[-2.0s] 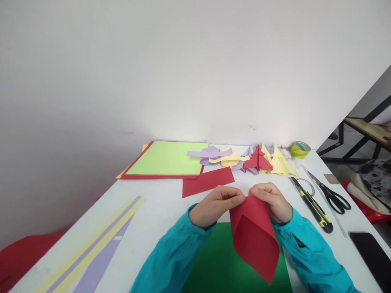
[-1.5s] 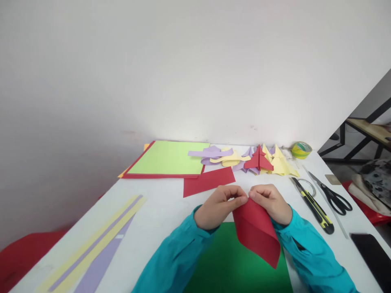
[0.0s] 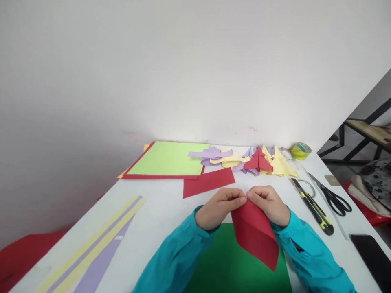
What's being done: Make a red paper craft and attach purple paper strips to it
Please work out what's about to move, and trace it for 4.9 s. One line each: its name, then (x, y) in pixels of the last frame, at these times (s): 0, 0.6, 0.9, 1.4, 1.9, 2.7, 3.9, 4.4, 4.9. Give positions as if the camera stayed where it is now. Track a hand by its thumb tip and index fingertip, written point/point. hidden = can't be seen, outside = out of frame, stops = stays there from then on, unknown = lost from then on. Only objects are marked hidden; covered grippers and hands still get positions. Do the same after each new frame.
rolled red paper craft: (255, 231) (254, 228) (253, 231) (254, 231) (248, 236) (264, 232) (271, 209) (242, 161) (244, 162)
left hand: (251, 198)/(242, 209) (247, 191)/(243, 201) (247, 193)/(238, 203) (249, 192)/(236, 206) (245, 192)/(234, 206) (240, 190)/(245, 188) (255, 209)/(256, 209) (246, 184)/(247, 198) (247, 184)/(246, 201)
right hand: (247, 192)/(251, 207) (254, 184)/(258, 199) (251, 187)/(254, 201) (249, 193)/(252, 202) (253, 189)/(257, 203) (264, 178)/(264, 193) unknown

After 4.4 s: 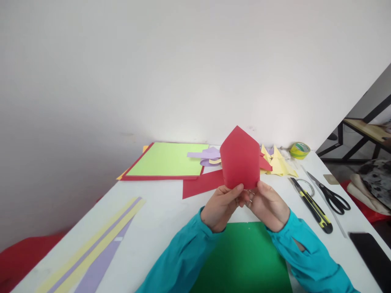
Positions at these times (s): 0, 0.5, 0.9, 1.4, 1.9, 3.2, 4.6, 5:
rolled red paper craft: (240, 160) (242, 162) (246, 163) (246, 163) (246, 164) (246, 163) (247, 165) (245, 162)
left hand: (244, 184)/(245, 197) (245, 183)/(244, 201) (242, 180)/(238, 198) (236, 180)/(232, 193) (233, 179)/(228, 197) (230, 181)/(239, 181) (234, 182)/(238, 181) (234, 181)/(243, 179)
right hand: (258, 183)/(247, 186) (258, 177)/(246, 185) (256, 179)/(243, 187) (257, 178)/(245, 182) (259, 176)/(245, 181) (257, 174)/(248, 180) (261, 174)/(255, 176) (255, 177)/(249, 181)

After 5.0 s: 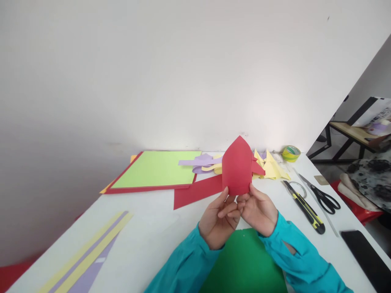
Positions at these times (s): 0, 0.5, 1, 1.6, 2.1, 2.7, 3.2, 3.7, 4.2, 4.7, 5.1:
left hand: (227, 188)/(235, 185) (230, 190)/(242, 193) (230, 191)/(235, 192) (231, 191)/(239, 195) (230, 191)/(233, 192) (230, 189)/(240, 192) (224, 187)/(230, 182) (221, 188)/(228, 185) (226, 188)/(234, 188) (230, 190)/(237, 190) (229, 190)/(240, 192)

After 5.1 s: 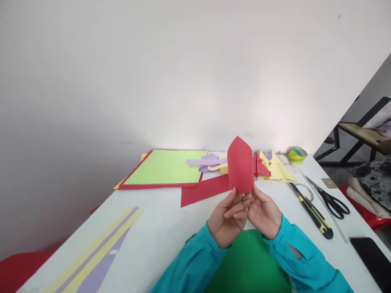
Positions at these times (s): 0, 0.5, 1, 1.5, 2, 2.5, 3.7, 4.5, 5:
rolled red paper craft: (240, 167) (238, 170) (240, 171) (241, 171) (240, 171) (238, 181) (237, 187) stops
left hand: (235, 190)/(246, 192) (236, 189)/(247, 192) (237, 190)/(248, 192) (236, 192)/(234, 193) (235, 191)/(236, 192) (226, 196)/(231, 194) (228, 202)/(230, 198) (230, 202)/(229, 200) (229, 203)/(231, 197)
right hand: (251, 184)/(245, 185) (252, 184)/(247, 186) (251, 185)/(248, 186) (253, 182)/(252, 181) (252, 182)/(251, 183) (250, 191)/(248, 192) (248, 197)/(245, 197) (247, 197)/(245, 197) (245, 198)/(242, 197)

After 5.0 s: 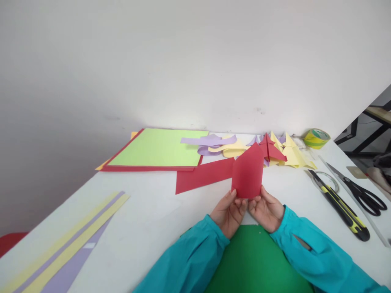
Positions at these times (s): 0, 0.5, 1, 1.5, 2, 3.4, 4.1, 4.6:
rolled red paper craft: (247, 173) (247, 172) (246, 172) (249, 172) (246, 172) (247, 174) (251, 179) (250, 184)

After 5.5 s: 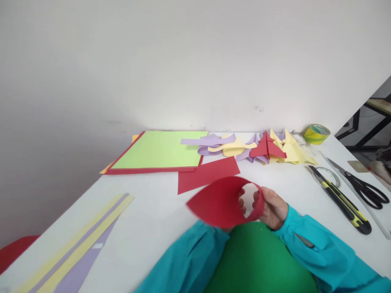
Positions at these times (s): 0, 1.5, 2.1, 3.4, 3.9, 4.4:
rolled red paper craft: (225, 202) (240, 190) (241, 193) (244, 196) stops
yellow and black utility knife: (341, 201) (341, 201) (313, 192) (345, 205) stops
thin white tape roll: (326, 177) (326, 177) (326, 177) (251, 181) stops
left hand: (229, 186)/(237, 184) (226, 198)/(226, 188) (230, 206)/(226, 219) (259, 187)/(252, 166) (260, 186)/(255, 167) (261, 187)/(257, 171)
right hand: (262, 191)/(258, 200) (284, 200)/(281, 195) (327, 204)/(318, 189) (257, 197)/(255, 198) (260, 193)/(258, 198) (263, 194)/(260, 197)

